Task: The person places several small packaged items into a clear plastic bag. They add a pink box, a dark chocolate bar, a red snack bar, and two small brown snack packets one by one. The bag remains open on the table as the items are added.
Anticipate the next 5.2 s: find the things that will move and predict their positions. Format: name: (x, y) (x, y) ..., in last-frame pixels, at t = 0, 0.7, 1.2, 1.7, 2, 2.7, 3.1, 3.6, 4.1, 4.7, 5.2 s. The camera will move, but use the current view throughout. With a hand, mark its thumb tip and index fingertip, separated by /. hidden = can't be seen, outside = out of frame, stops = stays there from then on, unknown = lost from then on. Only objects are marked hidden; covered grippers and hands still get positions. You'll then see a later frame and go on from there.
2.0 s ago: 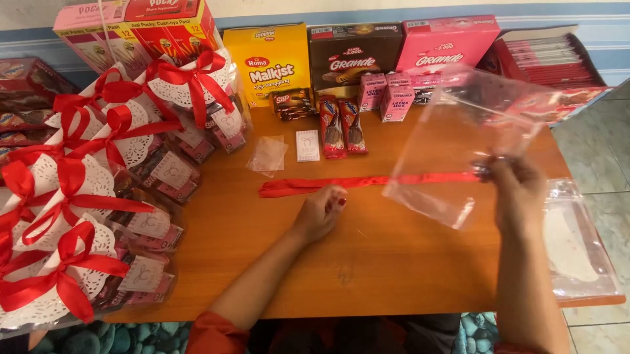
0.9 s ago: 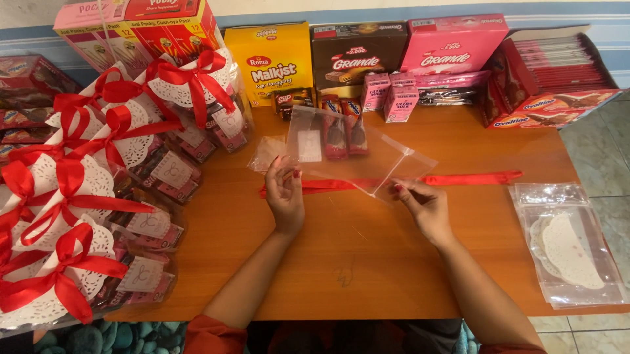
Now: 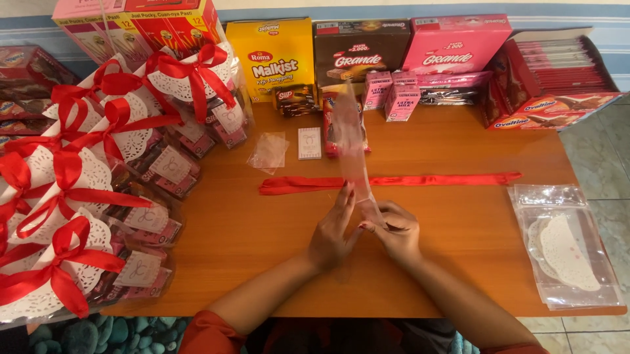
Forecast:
clear plastic zip bag: (352, 155) (369, 160) (381, 158) (366, 168) (374, 168) (356, 161) (339, 158) (354, 166) (360, 169) (378, 167) (387, 180)
left hand: (367, 224)/(356, 194) (359, 223)/(354, 193) (364, 226)/(368, 203) (352, 216)/(356, 193) (345, 215)/(355, 192) (346, 208)/(349, 186) (339, 206)/(335, 181) (352, 220)/(346, 194) (364, 228)/(358, 202) (375, 236)/(375, 211) (379, 244)/(390, 227)
right hand: (361, 221)/(367, 224) (355, 226)/(359, 223) (363, 222)/(369, 195) (361, 224)/(360, 198) (364, 222)/(373, 193) (367, 210)/(374, 188) (357, 231)/(357, 225) (354, 221)/(352, 193) (365, 211)/(363, 183) (383, 202)/(371, 172) (386, 196)/(380, 162)

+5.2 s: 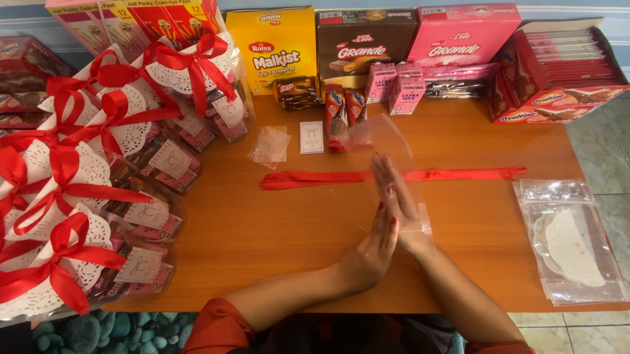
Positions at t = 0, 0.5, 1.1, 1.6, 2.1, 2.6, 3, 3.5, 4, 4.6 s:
clear plastic zip bag: (392, 175) (391, 182) (383, 212) (382, 218) (388, 223) (382, 225) (395, 229) (397, 225) (399, 222) (401, 220)
left hand: (383, 240)/(395, 223) (404, 256)/(401, 223) (324, 187)/(333, 167) (317, 185)/(340, 167) (321, 189)/(342, 168) (314, 186)/(340, 170) (322, 191)/(349, 177) (327, 195)/(348, 175) stops
right hand: (391, 192)/(385, 157) (395, 188)/(377, 156) (364, 219)/(358, 171) (356, 192)/(340, 191) (358, 204)/(344, 178) (349, 219)/(340, 187) (349, 216)/(341, 187) (363, 215)/(350, 184) (351, 222)/(345, 178) (367, 212)/(357, 172)

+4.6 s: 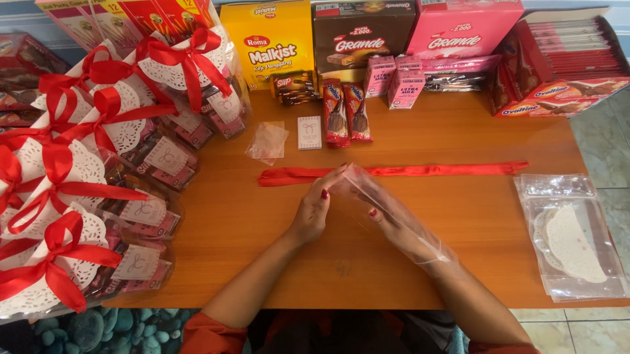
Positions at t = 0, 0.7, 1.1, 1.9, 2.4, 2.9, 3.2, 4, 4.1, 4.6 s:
clear plastic zip bag: (398, 217) (398, 220) (398, 222) (394, 231) (394, 234) stops
left hand: (325, 193)/(347, 170) (333, 203)/(349, 180) (338, 205)/(348, 177) (334, 199)/(347, 177) (338, 204)/(351, 177) (337, 209)/(351, 176) stops
right hand: (363, 210)/(352, 169) (357, 205)/(342, 182) (355, 214)/(347, 186) (358, 203)/(343, 181) (358, 205)/(342, 188) (348, 215)/(337, 202) (346, 216)/(334, 191) (356, 215)/(342, 190) (355, 215)/(339, 194) (358, 217)/(336, 198)

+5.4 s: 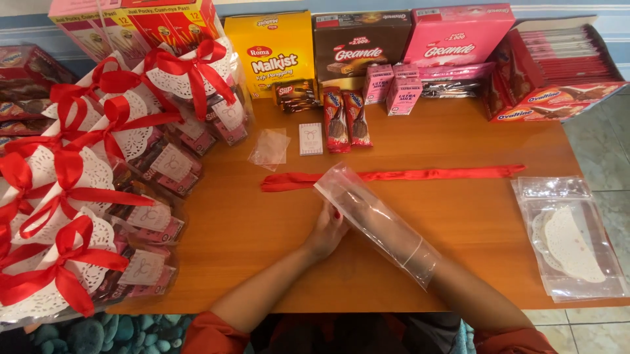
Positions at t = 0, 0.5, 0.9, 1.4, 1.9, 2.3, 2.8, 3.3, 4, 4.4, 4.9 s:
clear plastic zip bag: (377, 224) (325, 203) (326, 203) (305, 188) (306, 187) (299, 179) (304, 175) (292, 168) (280, 160) stops
small pink milk carton: (404, 94) (404, 94) (404, 94) (404, 94) (404, 94) (404, 94) (404, 94) (404, 94) (404, 94) (400, 93) (403, 116)
left hand: (338, 209)/(338, 182) (300, 186)/(304, 159) (297, 183)/(300, 157) (290, 186)/(304, 157) (285, 179)/(291, 152) (274, 173)/(284, 150) (310, 199)/(305, 160) (310, 184)/(290, 156) (311, 178)/(275, 153) stops
right hand: (344, 195)/(333, 183) (303, 194)/(293, 182) (297, 201)/(293, 197) (296, 206)/(293, 195) (308, 217)/(299, 200) (334, 227)/(323, 213) (334, 237)/(325, 199) (327, 232)/(322, 209) (394, 132)/(403, 103) (390, 112)/(402, 78) (400, 126)/(408, 115)

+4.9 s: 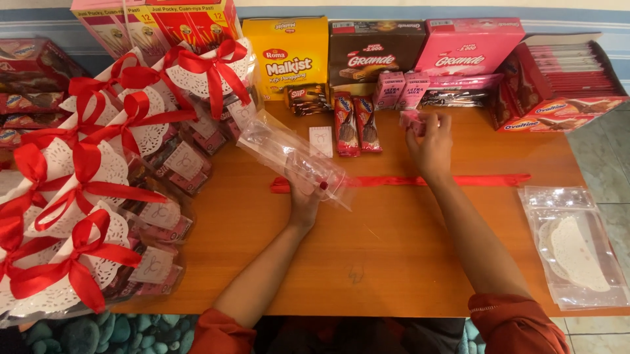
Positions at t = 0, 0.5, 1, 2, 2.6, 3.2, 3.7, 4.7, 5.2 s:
clear plastic zip bag: (293, 160) (284, 169) (287, 170) (300, 163) (311, 165) (318, 165) (331, 168) (341, 181) (347, 182)
small pink milk carton: (414, 122) (387, 187) (367, 206) (330, 205) (334, 199) (336, 189) (340, 181) (336, 188) (339, 186)
left hand: (325, 182)/(287, 156) (302, 181)/(282, 159) (290, 180)/(302, 159) (300, 191)/(303, 175) (295, 189)/(319, 177) (315, 197)/(320, 179) (333, 198)/(332, 173) (315, 178)/(326, 174) (328, 187)/(323, 171)
right hand: (411, 132)/(420, 121) (390, 199)/(407, 191) (370, 222)/(385, 213) (344, 231)/(338, 214) (350, 224)/(345, 205) (349, 225)/(348, 197) (350, 219)/(346, 187) (349, 220)/(339, 193) (333, 217)/(327, 200)

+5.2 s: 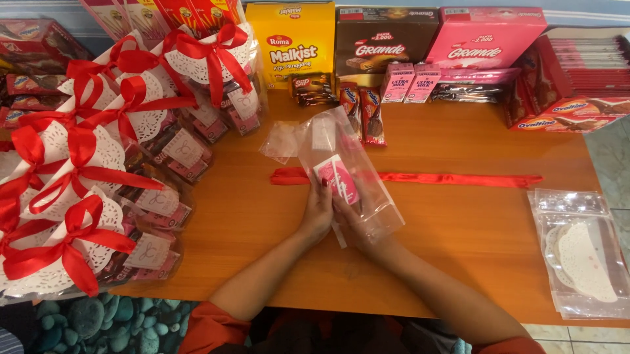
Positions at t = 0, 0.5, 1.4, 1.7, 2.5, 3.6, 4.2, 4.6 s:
clear plastic zip bag: (346, 177) (351, 182) (354, 200) (357, 203) stops
left hand: (326, 181)/(323, 165) (319, 181)/(327, 168) (322, 179)/(325, 166) (324, 178)/(324, 165) (334, 179)/(326, 160) (319, 176)/(326, 162) (322, 175)/(330, 166) (318, 168)/(336, 172)
right hand: (329, 212)/(324, 195) (337, 189)/(350, 173) (323, 190)/(337, 170) (338, 205)/(340, 185) (344, 205)/(351, 178) (337, 207)/(352, 176) (336, 208)/(342, 173) (338, 208)/(339, 176)

